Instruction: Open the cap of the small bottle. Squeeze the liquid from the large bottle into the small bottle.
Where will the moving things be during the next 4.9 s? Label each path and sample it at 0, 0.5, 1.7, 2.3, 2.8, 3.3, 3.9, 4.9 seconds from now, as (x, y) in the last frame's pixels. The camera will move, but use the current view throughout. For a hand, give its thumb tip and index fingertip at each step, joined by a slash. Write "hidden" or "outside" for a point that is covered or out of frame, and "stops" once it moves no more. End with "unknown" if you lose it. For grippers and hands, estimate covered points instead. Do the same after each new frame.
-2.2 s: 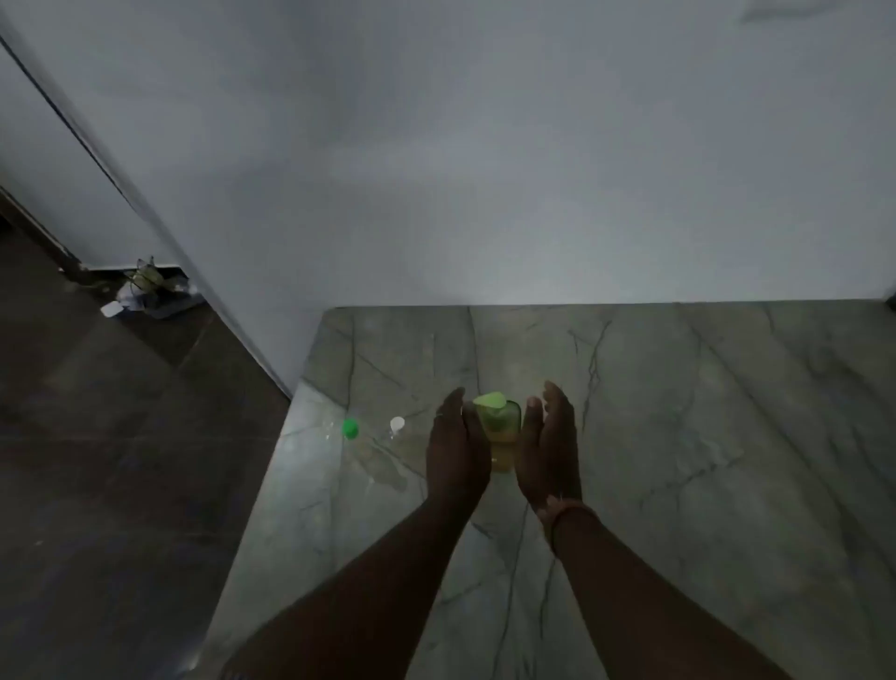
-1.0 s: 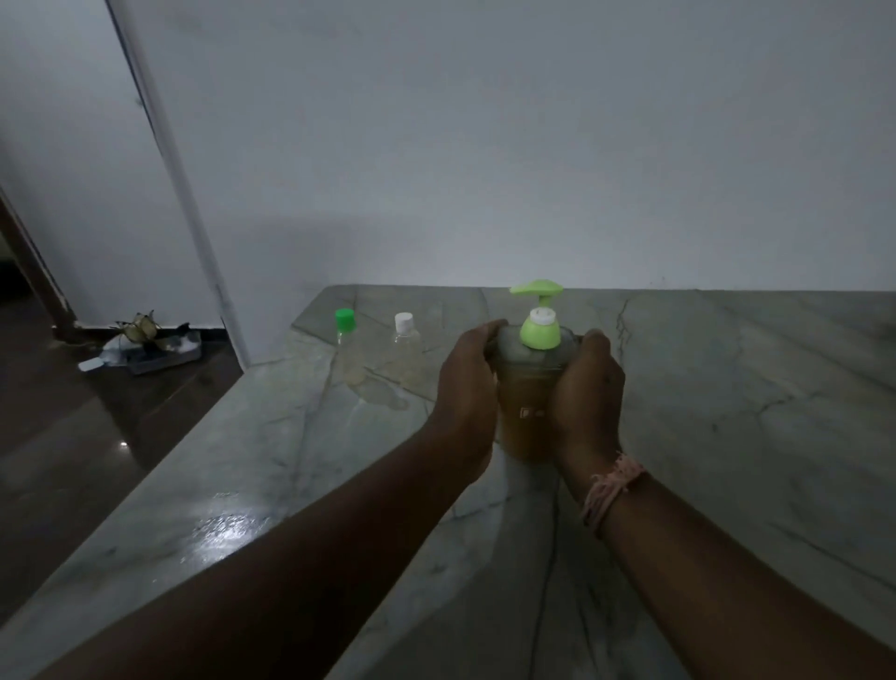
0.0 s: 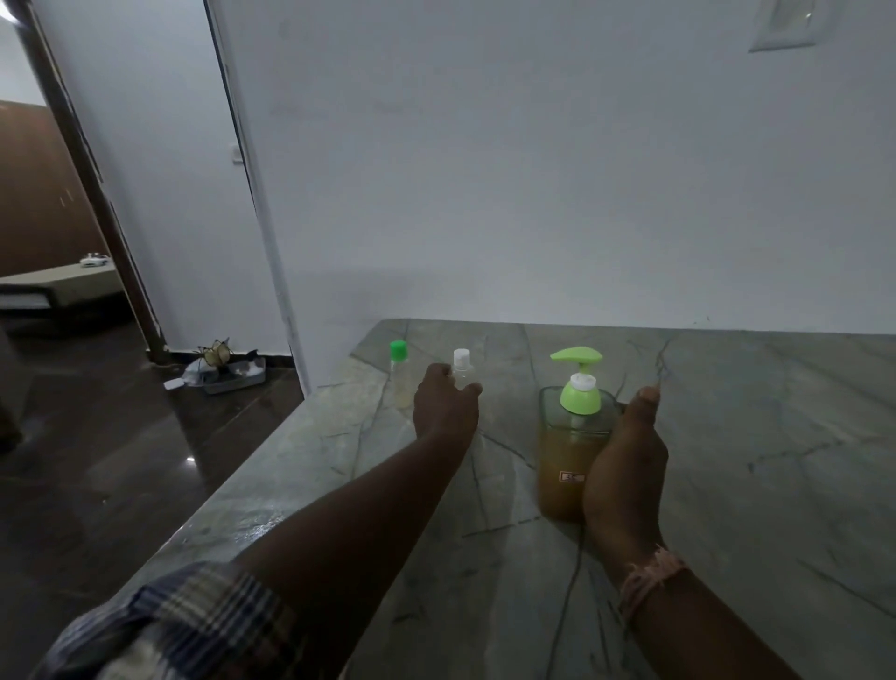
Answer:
large soap bottle with green pump: (571, 451) (576, 462) (556, 438) stops
small clear plastic bottle: (463, 383) (484, 461) (460, 469) (471, 491) (470, 486) (457, 479) (426, 466) (399, 455)
small white bottle cap: (462, 359) (483, 428) (474, 433) (483, 466) (480, 462) (466, 452) (458, 419) (442, 455)
left hand: (479, 382)/(453, 370) (504, 478)/(478, 441) (488, 489)/(472, 437) (497, 514)/(488, 465) (496, 508)/(482, 459) (480, 495)/(467, 459) (456, 480)/(440, 449) (434, 457)/(414, 439)
right hand: (652, 394)/(583, 426) (663, 390)/(588, 412) (446, 432)/(472, 445) (491, 475)/(448, 452) (463, 482)/(447, 440) (481, 459)/(440, 452) (455, 419)/(441, 401) (439, 373)/(444, 367)

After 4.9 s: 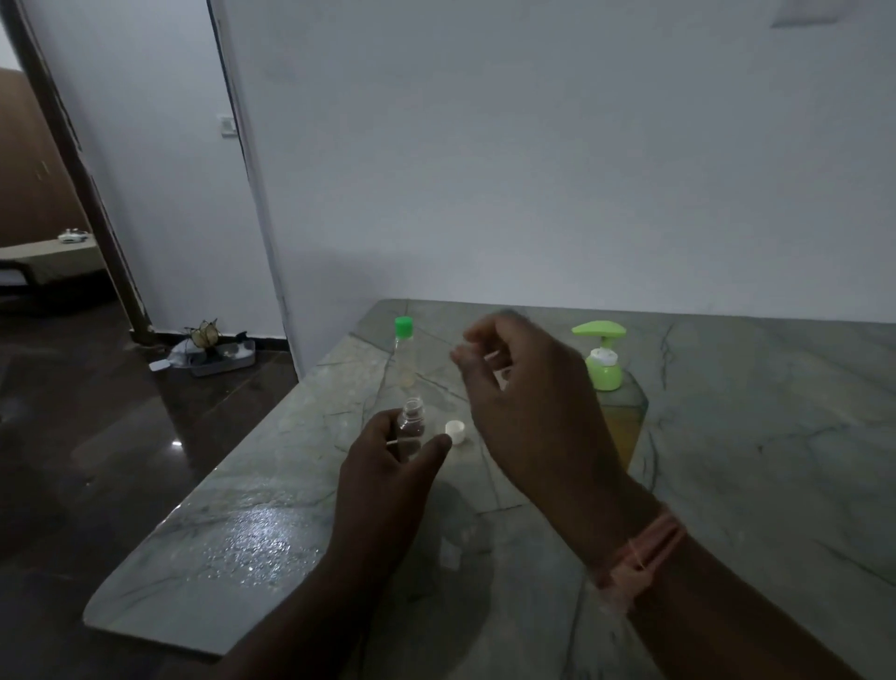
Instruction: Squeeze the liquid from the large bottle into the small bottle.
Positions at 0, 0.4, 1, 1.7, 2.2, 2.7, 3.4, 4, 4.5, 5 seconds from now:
small clear plastic bottle: (409, 432) (476, 426) (510, 366) (520, 358) (518, 364) stops
left hand: (447, 434)/(426, 416) (512, 435)/(497, 411) (532, 379)/(516, 362) (537, 368)/(525, 346) (539, 369)/(524, 348) (547, 375)/(530, 354) (539, 376)/(528, 357) (535, 380)/(531, 353) (539, 382)/(532, 353) (531, 378)/(522, 354)
right hand: (460, 343)/(465, 337) (654, 274)/(614, 314) (601, 243)/(553, 318) (541, 288)/(536, 339) unknown

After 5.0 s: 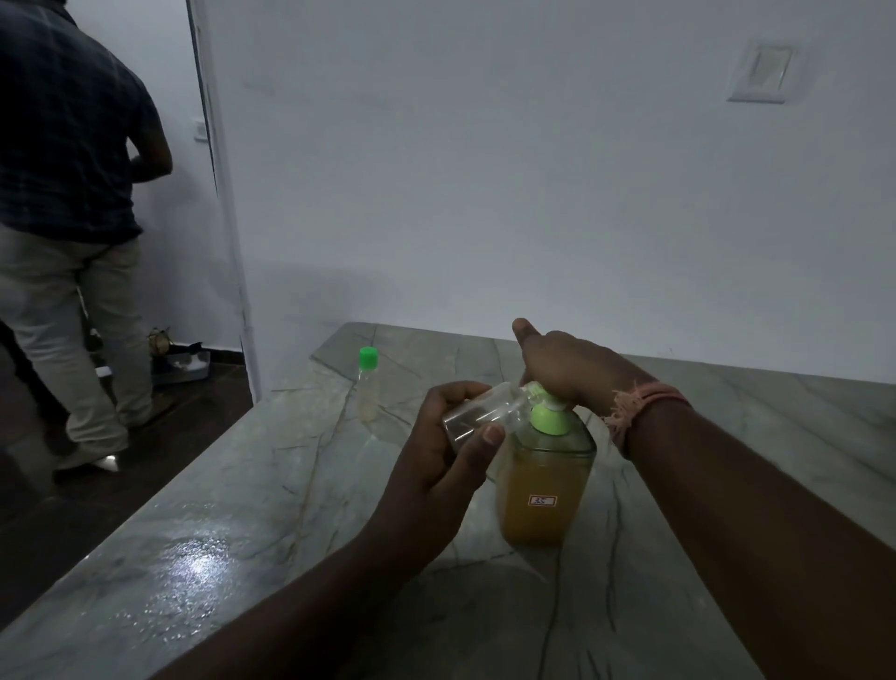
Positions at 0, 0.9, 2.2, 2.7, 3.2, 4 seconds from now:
left hand: (497, 427)/(490, 399) (508, 446)/(493, 402) (473, 422)/(496, 407) stops
right hand: (535, 342)/(520, 336) (541, 346)/(527, 341) (544, 350)/(534, 343) (529, 335)/(531, 352) (532, 337)/(534, 355) (527, 330)/(532, 342)

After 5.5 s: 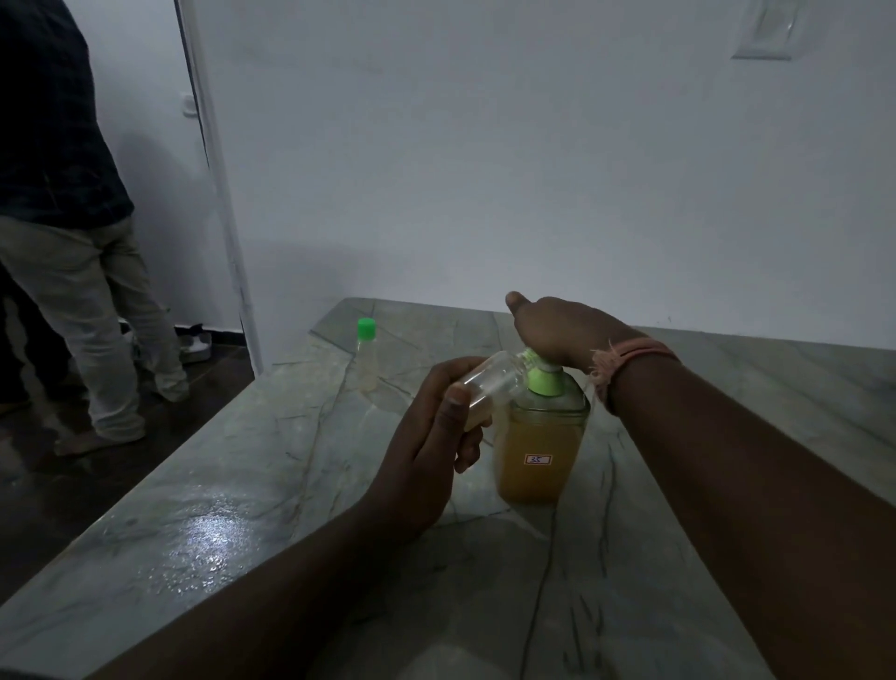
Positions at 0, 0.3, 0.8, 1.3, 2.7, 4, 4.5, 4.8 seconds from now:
left hand: (467, 387)/(491, 371) (468, 387)/(491, 371) (464, 386)/(490, 371) (469, 388)/(492, 374) (491, 396)/(496, 371) (480, 386)/(492, 370) stops
right hand: (537, 315)/(527, 307) (535, 307)/(525, 298) (544, 323)/(534, 306) (530, 299)/(516, 334) (519, 288)/(535, 310) (505, 285)/(531, 312) (509, 290)/(540, 320) (506, 298)/(537, 318)

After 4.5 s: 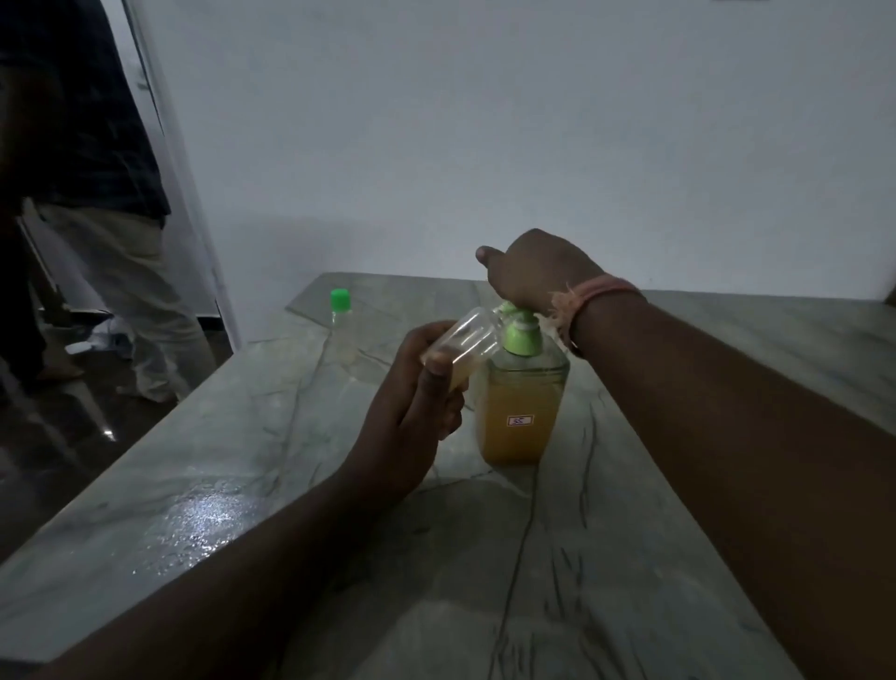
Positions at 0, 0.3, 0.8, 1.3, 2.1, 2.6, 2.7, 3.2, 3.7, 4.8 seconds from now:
left hand: (452, 349)/(465, 333) (453, 350)/(468, 332) (453, 349)/(469, 332) (456, 348)/(471, 334) (471, 355)/(473, 335) (466, 356)/(473, 336) (466, 356)/(472, 337) (468, 362)/(473, 338) (479, 366)/(479, 339) (482, 361)/(484, 332)
right hand: (484, 250)/(516, 279) (481, 258)/(513, 277) (475, 258)/(509, 277) (485, 258)/(513, 279) (486, 264)/(508, 283) (493, 267)/(515, 281) (490, 273)/(512, 287) (490, 274)/(509, 291) (489, 272)/(511, 287) (488, 262)/(514, 279)

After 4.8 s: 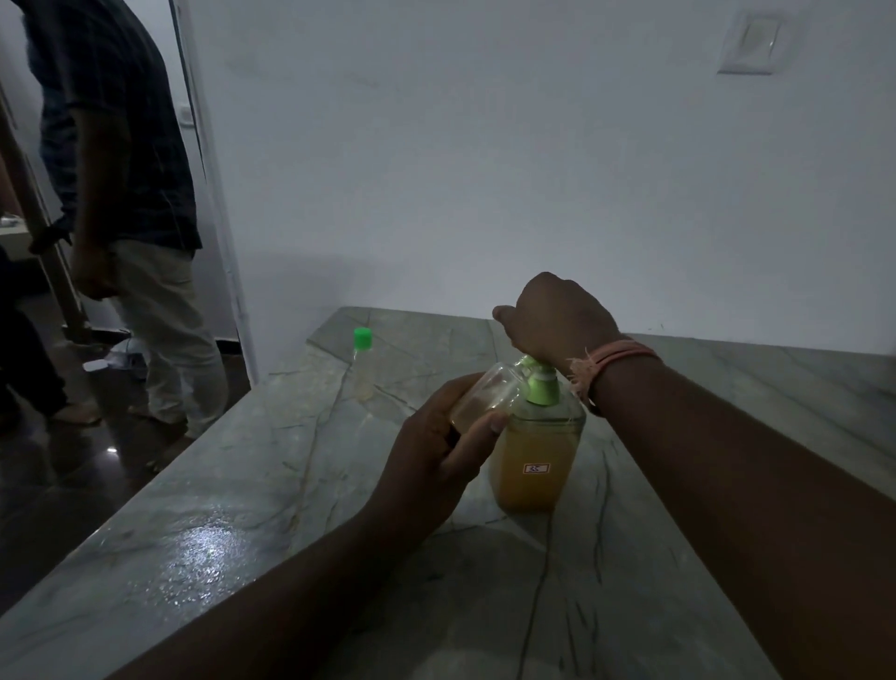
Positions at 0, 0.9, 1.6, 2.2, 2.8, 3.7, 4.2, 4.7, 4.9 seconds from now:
left hand: (501, 410)/(503, 381) (497, 412)/(501, 383) (494, 412)/(498, 382) (499, 414)/(502, 382) (496, 413)/(501, 384) (496, 397)/(499, 374) (484, 383)/(495, 373) (498, 395)/(505, 369) (500, 404)/(506, 377)
right hand: (506, 311)/(531, 328) (506, 312)/(531, 330) (498, 318)/(520, 333) (504, 315)/(521, 336) (508, 322)/(521, 342) (513, 291)/(522, 333) (497, 290)/(505, 340) (524, 319)/(522, 342) (516, 312)/(515, 335)

